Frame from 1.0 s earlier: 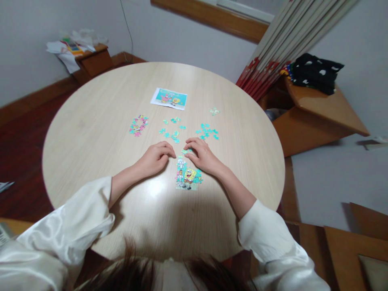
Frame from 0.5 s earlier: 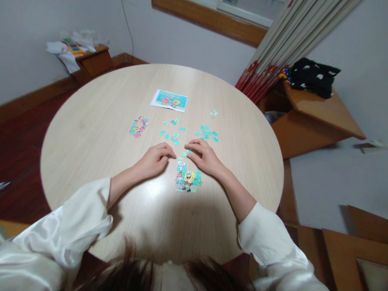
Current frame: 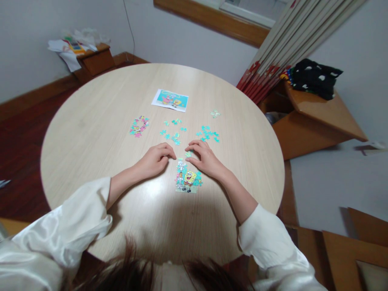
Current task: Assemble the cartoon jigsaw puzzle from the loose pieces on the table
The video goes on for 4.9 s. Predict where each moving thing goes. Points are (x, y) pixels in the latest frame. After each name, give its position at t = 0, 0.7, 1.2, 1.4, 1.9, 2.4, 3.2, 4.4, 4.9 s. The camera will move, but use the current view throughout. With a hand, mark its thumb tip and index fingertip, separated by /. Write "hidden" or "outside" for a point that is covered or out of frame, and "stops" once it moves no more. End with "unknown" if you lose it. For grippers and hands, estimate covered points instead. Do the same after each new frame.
light green puzzle piece: (181, 159) (181, 159) (181, 159) (181, 159) (182, 158) (178, 157) (165, 149) stops
green and teal puzzle piece: (188, 154) (189, 150) (190, 149) (190, 149) (189, 149) (189, 150) (189, 154) (183, 158) (183, 159)
left hand: (164, 157)/(176, 161) (164, 158)/(176, 162) (170, 167)/(182, 170) (170, 167)/(182, 170) (171, 166)/(181, 169) (175, 153)/(175, 159) (162, 147)/(160, 153) stops
right hand: (186, 159)/(184, 153) (186, 157)/(189, 157) (184, 158)/(181, 160) (184, 158)/(181, 161) (184, 156)/(182, 156) (189, 149)/(185, 149) (189, 154)/(190, 153) (184, 158)/(180, 159) (184, 159)/(181, 160)

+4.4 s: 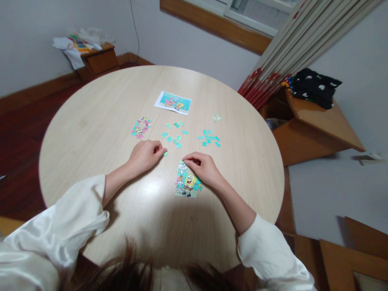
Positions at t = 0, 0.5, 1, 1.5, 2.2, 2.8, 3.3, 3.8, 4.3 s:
light green puzzle piece: (166, 154) (165, 154) (166, 154) (165, 154) (167, 153) (179, 161) (180, 164) stops
left hand: (165, 149)/(161, 155) (165, 150)/(161, 155) (165, 150)/(161, 155) (165, 149)/(161, 156) (166, 149)/(163, 155) (178, 158)/(175, 164) (179, 163)/(177, 168) (179, 171)/(177, 171) (179, 169)/(176, 171)
right hand: (185, 161)/(181, 163) (185, 162)/(182, 163) (185, 163)/(182, 164) (184, 164)/(183, 162) (188, 158)/(188, 158) (181, 161)/(180, 161) (187, 165)/(190, 170) stops

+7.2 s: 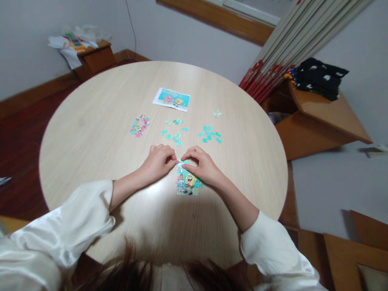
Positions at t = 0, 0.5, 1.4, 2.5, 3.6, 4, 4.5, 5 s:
teal puzzle piece with green marks: hidden hidden (169, 137) hidden (169, 147) (165, 151) stops
left hand: (177, 162)/(174, 164) (168, 160)/(178, 161) (151, 133)/(154, 135) (170, 151)/(176, 144) (169, 150)/(171, 149) (164, 141)/(164, 143) (163, 150)/(167, 150) (160, 152)/(167, 154)
right hand: (182, 165)/(180, 162) (185, 162)/(181, 161) (189, 159)/(183, 160) (190, 156)/(184, 158) (190, 157)/(185, 158) (190, 157)/(185, 159) (193, 154)/(188, 157) (200, 150)/(196, 150)

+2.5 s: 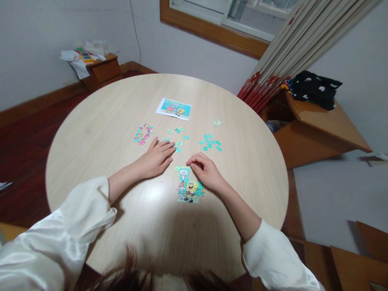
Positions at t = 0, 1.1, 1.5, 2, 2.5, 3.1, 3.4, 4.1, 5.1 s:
left hand: (172, 158)/(178, 152) (171, 157)/(173, 156) (166, 149)/(167, 151) (165, 157)/(169, 158) (162, 159)/(168, 161) (189, 209)/(190, 184) (189, 209)/(189, 183) (186, 208)/(186, 183) (180, 206)/(188, 196)
right hand: (192, 164)/(186, 166) (191, 165)/(186, 166) (191, 165)/(186, 166) (194, 162)/(189, 164) (201, 158)/(197, 158) (210, 185)/(201, 181) (192, 209)/(187, 189) (187, 209)/(187, 188) (184, 216)/(184, 193)

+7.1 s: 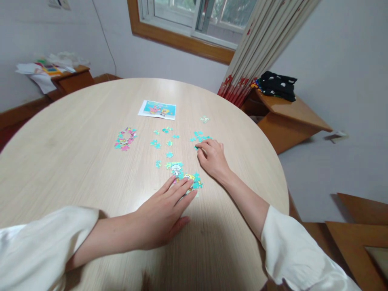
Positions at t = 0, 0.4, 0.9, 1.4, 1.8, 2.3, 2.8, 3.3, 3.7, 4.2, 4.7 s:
plain teal puzzle piece: (197, 147) (193, 151) (190, 157) stops
left hand: (189, 217)/(196, 194) (189, 218)/(195, 194) (188, 217)/(196, 195) (187, 215)/(194, 193) (188, 216)/(193, 193) (186, 215)/(194, 195) (184, 214)/(194, 195) (188, 216)/(195, 194) (189, 202)/(192, 182) (175, 176)/(171, 188) (164, 164)/(157, 174)
right hand: (199, 150)/(193, 148) (194, 152)/(190, 151) (195, 157)/(183, 155) (189, 159)/(186, 157) (191, 158)/(185, 157) (188, 160)/(185, 158) (188, 160)/(183, 158) (186, 161)/(184, 157) (193, 156)/(188, 153) (199, 157)/(191, 157) (189, 158)/(188, 153)

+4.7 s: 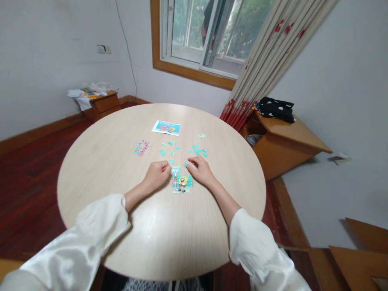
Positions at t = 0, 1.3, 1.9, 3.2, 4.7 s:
left hand: (167, 167)/(161, 173) (154, 148)/(144, 152) (153, 148)/(144, 152) (154, 150)/(148, 154) (161, 155)/(164, 152)
right hand: (187, 165)/(186, 162) (192, 160)/(191, 164) (195, 161)/(190, 163) stops

